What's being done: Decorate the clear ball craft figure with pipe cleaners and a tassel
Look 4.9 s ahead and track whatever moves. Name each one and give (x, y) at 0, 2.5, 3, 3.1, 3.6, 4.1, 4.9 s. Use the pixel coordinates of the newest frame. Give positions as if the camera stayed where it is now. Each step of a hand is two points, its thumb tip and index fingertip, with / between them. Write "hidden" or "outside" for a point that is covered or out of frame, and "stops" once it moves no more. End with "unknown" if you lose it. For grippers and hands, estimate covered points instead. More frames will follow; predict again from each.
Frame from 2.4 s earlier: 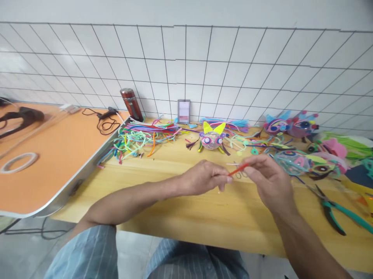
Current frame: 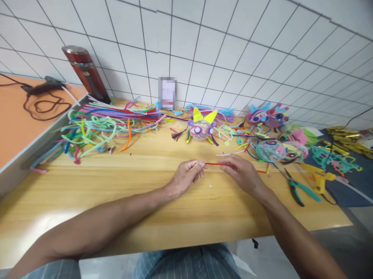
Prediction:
red pipe cleaner: (232, 166) (227, 175) stops
clear ball figure with yellow ears: (201, 129) (201, 135) (202, 135) (205, 135) stops
yellow hot glue gun: (319, 177) (319, 177) (313, 165) (312, 162) (303, 144) (225, 148) (221, 141)
left hand: (206, 161)/(203, 174) (200, 145)/(193, 132) (205, 145)/(195, 130) (207, 145)/(196, 129) (205, 147)/(198, 127) (207, 148)/(201, 129) (210, 147)/(206, 129)
right hand: (218, 166)/(216, 166) (289, 177)/(291, 180) unknown

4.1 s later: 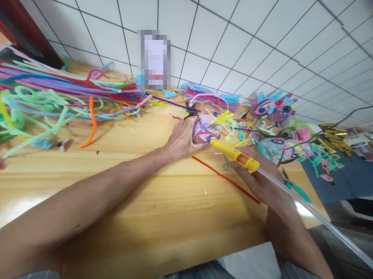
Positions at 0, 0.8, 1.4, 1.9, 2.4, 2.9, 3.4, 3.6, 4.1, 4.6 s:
yellow hot glue gun: (234, 155) (233, 145) (230, 146) (228, 145) (230, 145) (232, 144) (232, 144) (234, 143) (235, 141) (251, 139)
left hand: (205, 144)/(200, 119) (209, 143)/(205, 120) stops
right hand: (234, 161)/(229, 153) (235, 153)/(230, 150) (232, 153)/(231, 153) (230, 152)/(230, 153) (230, 151)/(231, 152) (232, 151)/(232, 150) (232, 150)/(233, 151) (232, 150)/(233, 150) (233, 149)/(235, 150) (249, 149)/(257, 157)

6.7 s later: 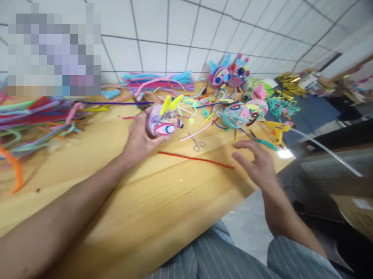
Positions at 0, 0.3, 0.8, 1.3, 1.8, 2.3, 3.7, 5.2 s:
red pipe cleaner: (196, 159) (190, 155) (189, 117) (185, 115) stops
left hand: (167, 137)/(154, 108) (170, 135)/(157, 109) (172, 133)/(161, 110) (173, 134)/(161, 111) (172, 136)/(161, 110) (161, 130)/(161, 111) (158, 126)/(160, 111) (159, 128)/(160, 111)
right hand: (233, 153)/(233, 148) (178, 156)/(177, 157) (181, 118)/(183, 121) (170, 117)/(171, 121) stops

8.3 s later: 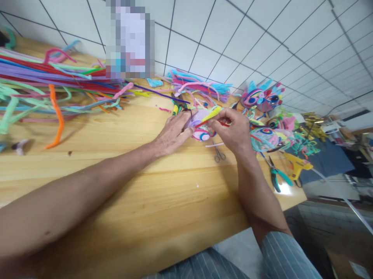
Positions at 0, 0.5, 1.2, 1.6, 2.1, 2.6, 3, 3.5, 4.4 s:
left hand: (195, 128)/(198, 114) (194, 128)/(198, 113) (194, 130)/(198, 114) (193, 129)/(199, 113) (200, 126)/(196, 117) (194, 126)/(191, 122) (192, 128)/(189, 124) (192, 127)/(189, 124) (187, 123)/(192, 114)
right hand: (211, 121)/(213, 124) (210, 121)/(213, 124) (210, 121)/(213, 125) (210, 121)/(212, 125) (205, 122)/(208, 126) (215, 120)/(215, 120) (214, 121)/(214, 124) (214, 121)/(210, 125) (202, 131)/(201, 119)

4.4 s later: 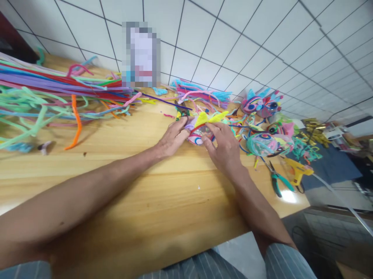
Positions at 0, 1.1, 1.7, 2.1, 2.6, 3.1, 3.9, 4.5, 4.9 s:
red pipe cleaner: (226, 126) (225, 126) (226, 126) (227, 126) (227, 127) (227, 127) (198, 130) stops
left hand: (189, 129)/(194, 120) (191, 133)/(195, 125) (195, 134)/(197, 125) (185, 120)/(182, 119) (191, 132)/(197, 124) (190, 131)/(195, 126) (194, 136)/(200, 124) (194, 135)/(203, 124) (194, 135)/(203, 127)
right hand: (203, 136)/(203, 124) (199, 139)/(199, 125) (197, 140)/(200, 127) (200, 139)/(201, 127) (196, 141)/(198, 129) (196, 142)/(196, 128) (200, 139)/(200, 127) stops

